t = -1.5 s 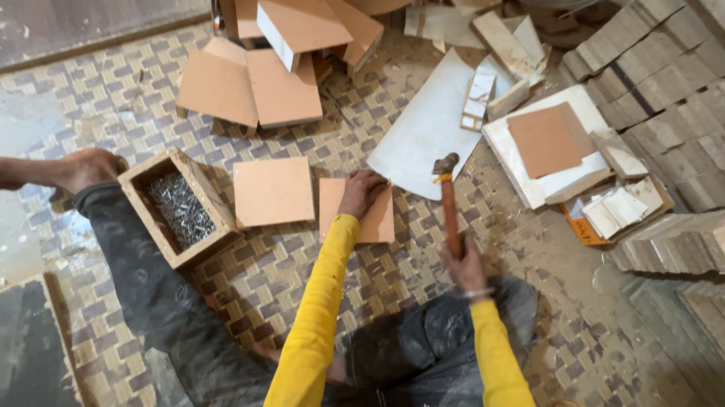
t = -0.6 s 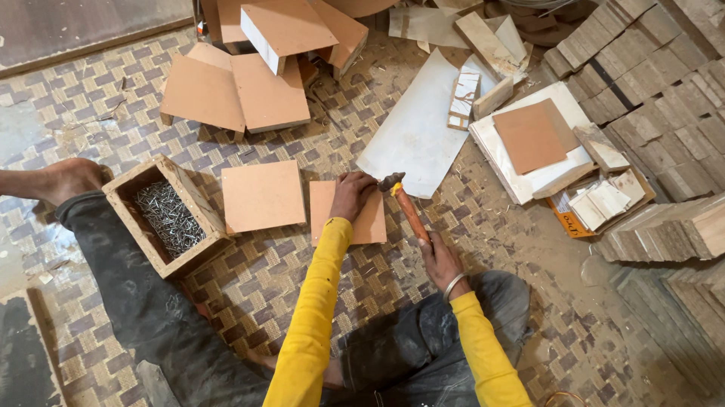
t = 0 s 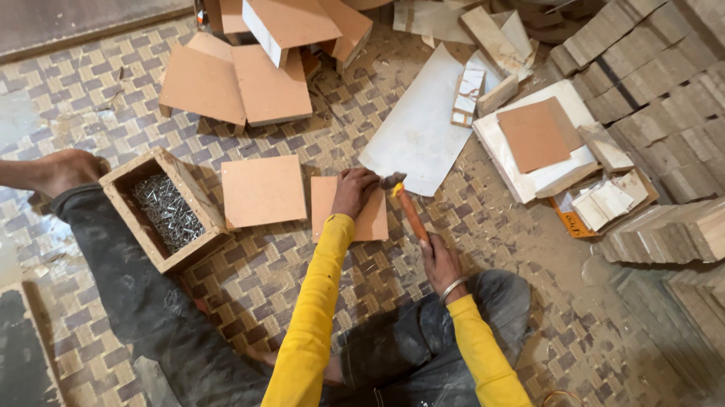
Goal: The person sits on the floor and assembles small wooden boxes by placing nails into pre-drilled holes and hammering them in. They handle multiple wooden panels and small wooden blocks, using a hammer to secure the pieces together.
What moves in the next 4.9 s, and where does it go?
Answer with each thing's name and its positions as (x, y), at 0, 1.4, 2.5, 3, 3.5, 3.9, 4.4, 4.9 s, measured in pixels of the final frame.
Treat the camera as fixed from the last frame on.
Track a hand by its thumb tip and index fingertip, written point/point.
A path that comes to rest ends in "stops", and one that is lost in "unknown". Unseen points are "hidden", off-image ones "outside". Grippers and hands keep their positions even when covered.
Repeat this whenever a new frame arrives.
wooden-handled hammer: (406, 206) (403, 207) (414, 206) (405, 205) (411, 207) (417, 211) (419, 209) (479, 270)
left hand: (378, 182)/(380, 176) (376, 185)/(378, 180) (362, 185)/(369, 158) (362, 189)/(367, 153) (366, 193)/(369, 156) (368, 191)/(373, 154) (368, 187)/(377, 153) (375, 250)/(369, 210)
right hand: (423, 241)/(425, 236) (422, 237)/(425, 227) (429, 236)/(435, 218) (427, 237)/(431, 215) (428, 233)/(435, 227) (429, 237)/(439, 233) (434, 237)/(441, 233) (417, 231)/(423, 209)

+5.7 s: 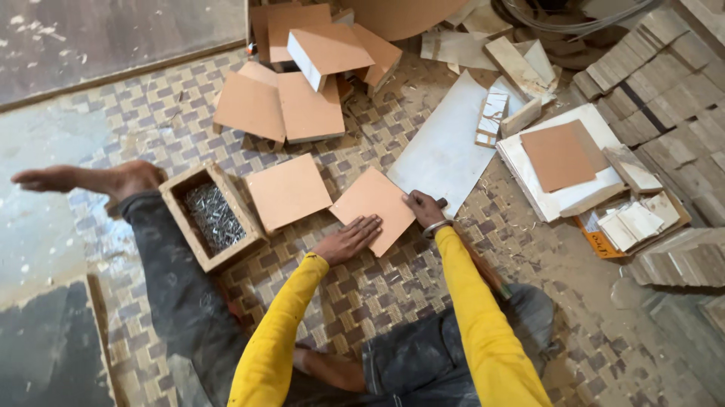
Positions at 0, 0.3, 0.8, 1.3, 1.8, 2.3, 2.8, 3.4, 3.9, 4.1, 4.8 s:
wooden-handled hammer: (478, 262) (478, 262) (478, 262) (456, 243) (445, 233) (428, 282) stops
tan wooden box assembly: (374, 209) (368, 167) (296, 152) (402, 105) (410, 90) stops
left hand: (360, 243)/(380, 225) (333, 190)/(360, 178) (289, 196)/(282, 174) (288, 208)/(291, 180) (291, 225)/(297, 196) (314, 246)/(305, 207) (321, 248)/(317, 209) (323, 249)/(317, 211) (323, 253)/(315, 212) (325, 251)/(316, 211) (410, 225)/(395, 188)
right hand: (397, 191)/(410, 204) (396, 152)/(404, 166) (292, 169)/(295, 169) (406, 113)/(411, 129) (440, 262)/(449, 240) (456, 282)/(461, 283) (492, 284)/(503, 278) (494, 282)/(503, 279) (494, 282)/(503, 279) (494, 268)/(503, 258) (395, 218)/(399, 196)

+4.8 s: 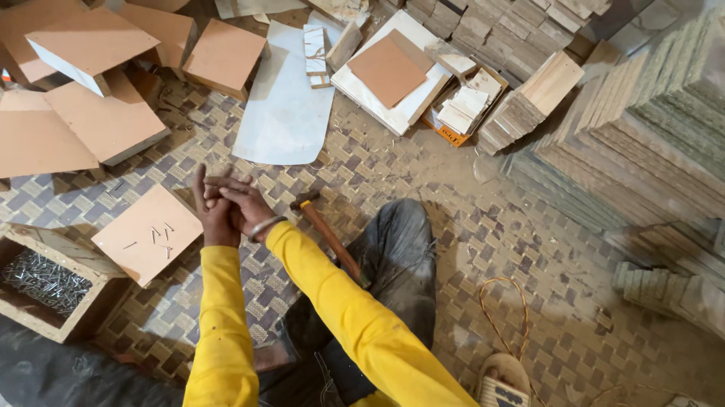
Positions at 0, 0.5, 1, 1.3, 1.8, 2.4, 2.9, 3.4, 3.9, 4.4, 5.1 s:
bunch of white laminated wood strips: (326, 53) (326, 53) (326, 53) (326, 53) (327, 43) (297, 118) (295, 120) (293, 122) (310, 116) (334, 163) (341, 149)
orange laminated wood strip: hidden hidden hidden hidden hidden hidden hidden (169, 77) (265, 126) (307, 169) (336, 187)
left hand: (228, 192)/(201, 163) (251, 189)/(276, 197) (253, 156)/(230, 139) (249, 167)/(241, 155) (254, 153)/(249, 141) (189, 106)/(171, 83) (151, 65)/(133, 40) (183, 80)/(165, 67) (261, 99)/(258, 113) (308, 138)/(313, 142) (333, 164)/(302, 155)
right hand: (202, 192)/(197, 169) (237, 228)/(216, 199) (296, 104)/(297, 92) (286, 57)/(304, 18) (292, 64)/(307, 25) (294, 145)/(281, 106) (289, 143)/(280, 105) (291, 145)/(281, 107) (288, 127)/(304, 93) (333, 159)/(332, 146) (340, 155)/(354, 140)

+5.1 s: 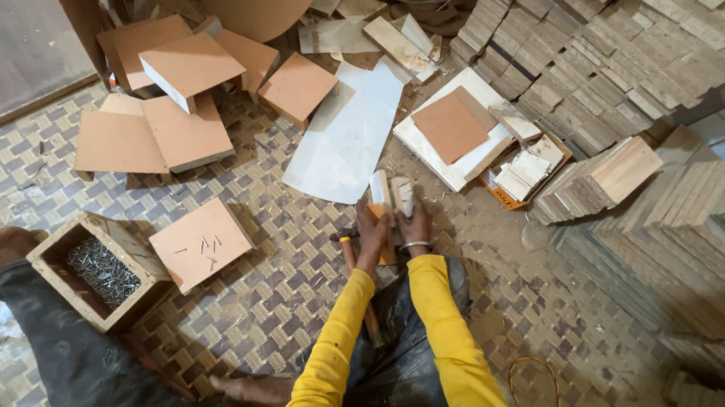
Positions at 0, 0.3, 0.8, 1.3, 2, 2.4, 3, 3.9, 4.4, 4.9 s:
thin square tan panel: (450, 128) (450, 128) (450, 128) (449, 137) (353, 184) (281, 231) (287, 215) (255, 223) (252, 227) (251, 228)
bunch of white laminated wood strips: (394, 194) (390, 195) (382, 202) stops
orange laminated wood strip: (384, 234) (376, 216) (373, 236) stops
white marble-patterned wood strip: hidden hidden (367, 199) (376, 203) (368, 217) (363, 225) (363, 225) (363, 225) (368, 220) (372, 215)
left hand: (387, 213)/(358, 198) (383, 208)/(364, 195) (370, 200)/(357, 196) (387, 215)/(363, 204) (317, 244)/(313, 232) (267, 285)/(266, 276) (274, 280)/(278, 280) (250, 250)/(260, 247) (251, 253)/(260, 250) (251, 257)/(259, 253)
right hand: (395, 206)/(412, 193) (392, 208)/(406, 188) (426, 153)/(450, 132) (444, 161)/(450, 145) (366, 233)/(362, 222) (310, 235)/(304, 233) (283, 199)/(290, 187) (291, 225)/(297, 205) (361, 241)/(385, 222) (379, 236)/(383, 213)

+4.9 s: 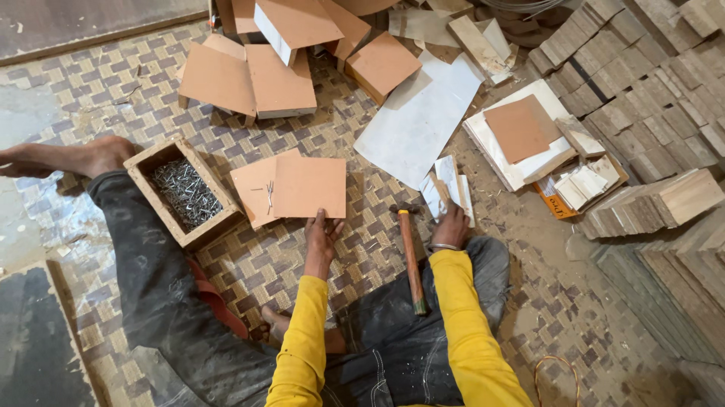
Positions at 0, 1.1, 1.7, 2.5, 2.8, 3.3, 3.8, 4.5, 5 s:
white marble-patterned wood strip: (436, 196) (371, 198) (354, 186) hidden hidden hidden hidden hidden hidden
right hand: (440, 216)/(450, 194) (355, 226)/(374, 189) (344, 217)/(353, 199) (348, 210)/(356, 197) (350, 210)/(354, 195) (351, 208)/(354, 193) (350, 208)/(353, 194) (351, 206)/(356, 195) (353, 207)/(358, 192)

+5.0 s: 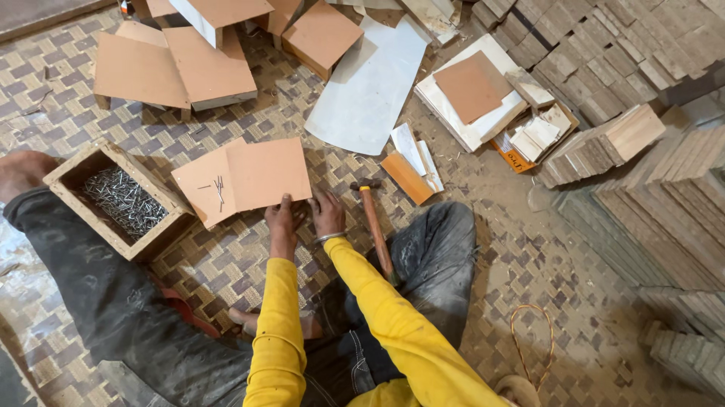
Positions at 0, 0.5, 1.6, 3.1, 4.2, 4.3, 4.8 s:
left hand: (286, 191)/(288, 193) (286, 191)/(290, 193) (288, 190)/(292, 189) (139, 204)/(134, 196) (305, 191)/(305, 185) stops
right hand: (305, 188)/(309, 171) (301, 189)/(308, 175) (303, 195)/(300, 184) (305, 194)/(301, 187) (315, 194)/(313, 186) stops

